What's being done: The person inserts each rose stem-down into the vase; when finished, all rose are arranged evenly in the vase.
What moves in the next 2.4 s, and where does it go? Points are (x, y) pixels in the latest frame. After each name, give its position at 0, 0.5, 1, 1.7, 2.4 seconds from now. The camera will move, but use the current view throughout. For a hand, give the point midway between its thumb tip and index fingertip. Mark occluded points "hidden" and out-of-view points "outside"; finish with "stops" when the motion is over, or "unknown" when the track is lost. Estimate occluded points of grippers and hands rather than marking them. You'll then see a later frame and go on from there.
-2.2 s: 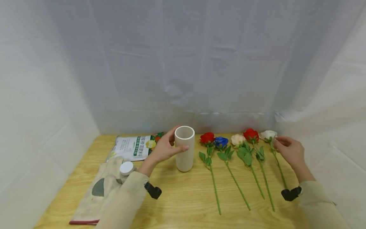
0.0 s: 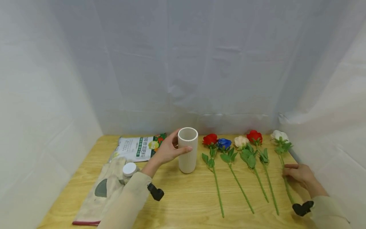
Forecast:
white rose: (282, 156) (280, 139) (268, 125) (254, 114) (243, 102)
right hand: (275, 166) (268, 151) (253, 137) (238, 122) (221, 110)

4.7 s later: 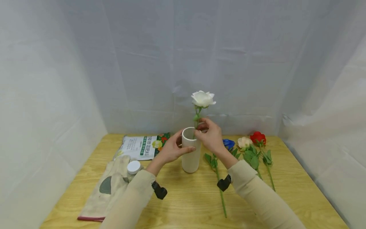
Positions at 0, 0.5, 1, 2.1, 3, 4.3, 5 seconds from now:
red rose: (267, 163) (267, 163) (267, 163) (267, 163) (268, 164) (269, 154) (265, 140)
right hand: (192, 125) (199, 123) (236, 122) (263, 147) (264, 162) (262, 153) (257, 140)

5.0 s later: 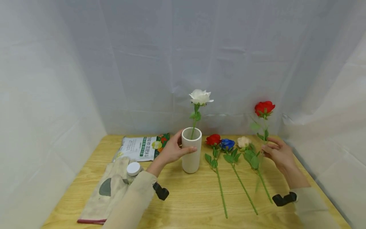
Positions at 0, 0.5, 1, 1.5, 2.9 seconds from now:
red rose: (265, 140) (259, 128) (255, 120) (252, 107) (224, 105)
right hand: (257, 140) (252, 132) (247, 123) (237, 111) (211, 113)

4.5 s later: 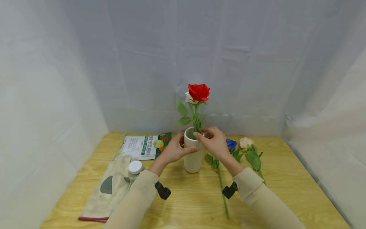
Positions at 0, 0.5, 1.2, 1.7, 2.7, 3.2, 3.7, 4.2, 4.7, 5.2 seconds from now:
peach rose: (259, 167) (259, 167) (259, 167) (259, 167) (259, 167) (259, 172) (261, 173) (267, 157) (265, 148) (264, 135)
right hand: (192, 131) (200, 130) (237, 131) (252, 142) (255, 163) (252, 167) (253, 167) (258, 155) (254, 147) (250, 132)

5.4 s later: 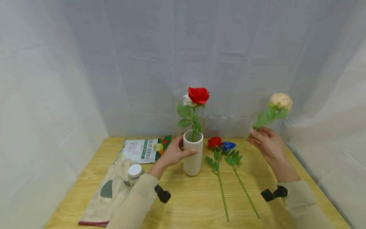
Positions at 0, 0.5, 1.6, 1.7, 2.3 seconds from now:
peach rose: (259, 125) (252, 116) (226, 113) (223, 112) (213, 118)
right hand: (247, 128) (238, 118) (211, 119) (209, 120) (200, 126)

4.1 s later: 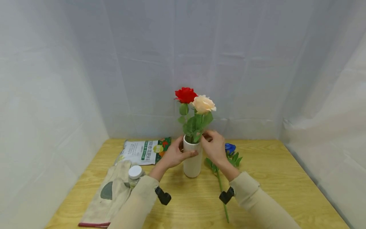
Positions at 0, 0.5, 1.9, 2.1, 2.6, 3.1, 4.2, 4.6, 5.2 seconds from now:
peach rose: (200, 129) (199, 133) (196, 136) stops
right hand: (195, 135) (194, 135) (197, 131) (205, 129) (231, 131) (246, 145) (253, 168) (252, 169) (238, 172)

